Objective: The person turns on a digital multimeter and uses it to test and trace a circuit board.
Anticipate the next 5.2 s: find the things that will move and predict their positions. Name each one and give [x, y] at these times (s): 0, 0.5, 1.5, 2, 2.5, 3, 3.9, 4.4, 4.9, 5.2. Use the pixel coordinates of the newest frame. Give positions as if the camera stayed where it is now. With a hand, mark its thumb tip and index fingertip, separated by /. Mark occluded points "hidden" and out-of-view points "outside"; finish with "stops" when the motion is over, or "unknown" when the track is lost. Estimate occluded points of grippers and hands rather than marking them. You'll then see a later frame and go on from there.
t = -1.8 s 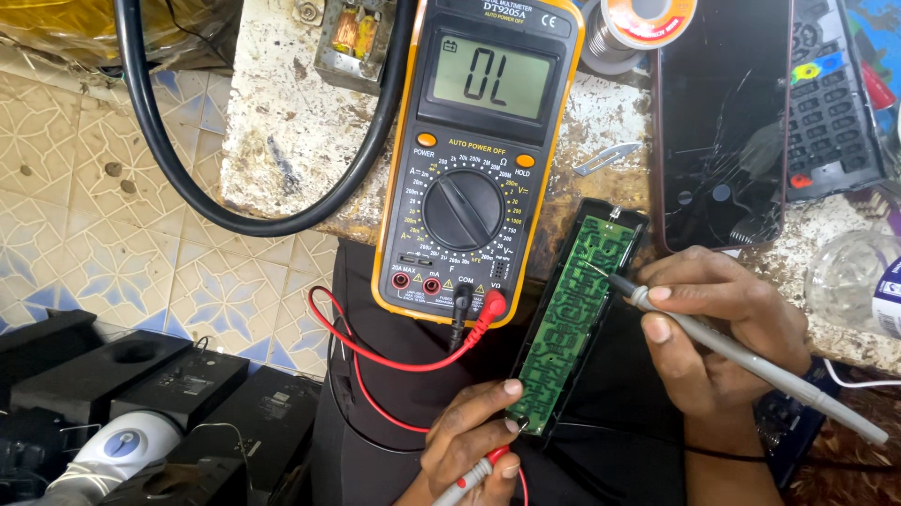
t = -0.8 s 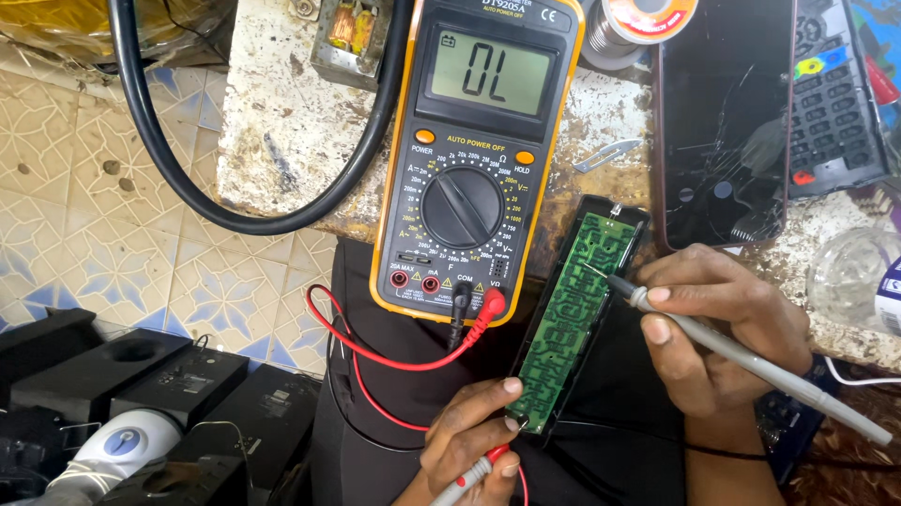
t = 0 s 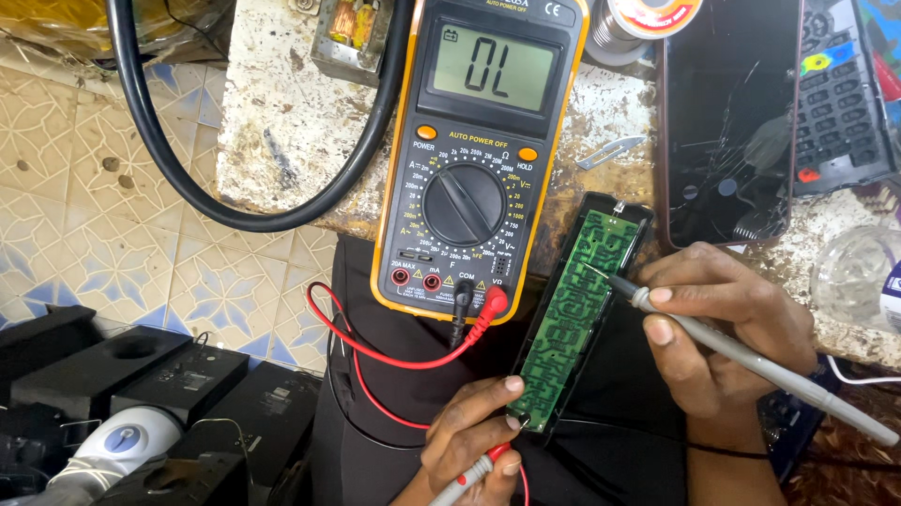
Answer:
grey test probe with black tip: [742, 354] [743, 356] [742, 360] [740, 362] [738, 363] [738, 363] [739, 364] [742, 365] [749, 357] [750, 334]
right hand: [657, 307]/[664, 298] [654, 308]/[664, 302] [651, 313]/[662, 306] [648, 313]/[660, 310] [644, 317]/[660, 316] [643, 320]/[657, 317] [645, 323]/[656, 319] [646, 318]/[653, 316] [652, 312]/[656, 310] [667, 287]/[676, 279]

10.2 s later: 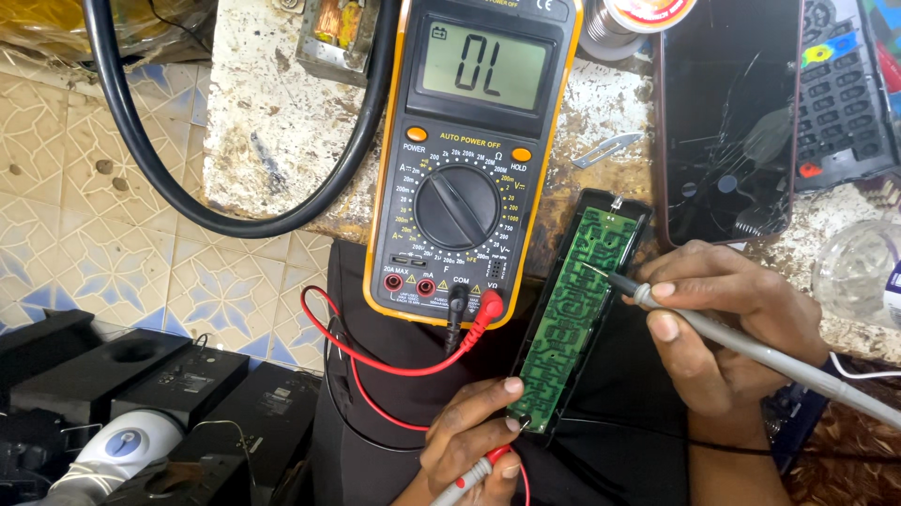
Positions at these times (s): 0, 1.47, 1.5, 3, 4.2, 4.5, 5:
right hand: [657, 298]/[661, 292] [658, 297]/[660, 295] [657, 297]/[660, 296] [656, 301]/[662, 297] [654, 310]/[662, 305] stops

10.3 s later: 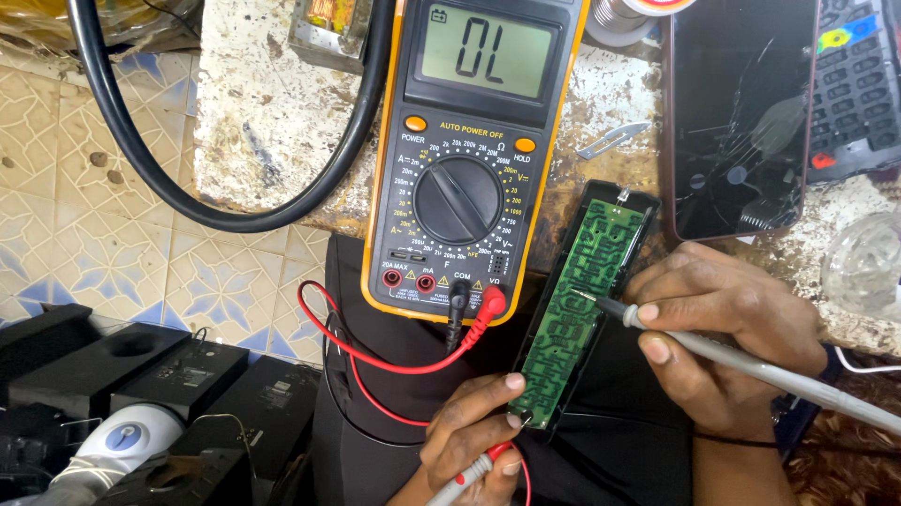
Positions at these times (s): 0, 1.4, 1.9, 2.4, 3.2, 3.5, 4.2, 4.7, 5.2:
green circuit board in black remote shell: [579, 309] [578, 310] [578, 310] [577, 310] [578, 309] [579, 308] [590, 303] stops
grey test probe with black tip: [745, 363] [740, 366] [741, 367] [739, 367] [737, 367] [736, 366] [695, 407] [701, 392] [707, 394]
right hand: [641, 327]/[650, 321] [640, 340]/[642, 333] [641, 340]/[643, 333] [638, 335]/[642, 329] [639, 341]/[641, 334] [638, 339]/[641, 333] [639, 367]/[655, 358] [638, 360]/[663, 344] [633, 361]/[647, 341]

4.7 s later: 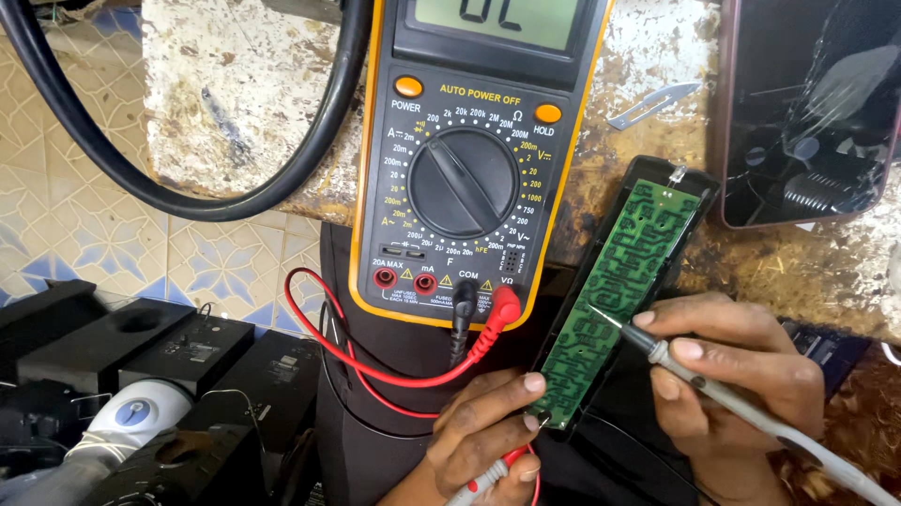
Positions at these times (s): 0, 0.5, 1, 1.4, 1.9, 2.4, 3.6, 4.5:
green circuit board in black remote shell: [619, 298] [617, 299] [624, 302] [635, 321] [627, 312] [637, 321] stops
grey test probe with black tip: [745, 412] [750, 411] [846, 379] [865, 382] [855, 385] [846, 388] [830, 393] [831, 394]
grey test probe with red tip: [493, 474] [491, 475] [506, 480] [495, 486] [496, 430] [500, 430] [510, 425] [515, 430]
left hand: [529, 465]/[533, 426] [529, 467]/[532, 426] [545, 481]/[547, 426] [576, 459]/[570, 408] [585, 352]/[574, 320] [596, 355]/[587, 319] [593, 354]/[576, 325] [596, 354]/[585, 323]
right hand: [669, 369]/[700, 353] [662, 369]/[679, 347] [717, 311]/[729, 294] [726, 315]/[731, 298] [719, 324]/[726, 302] [714, 325]/[725, 306] [706, 329]/[717, 310] [710, 328]/[724, 313]

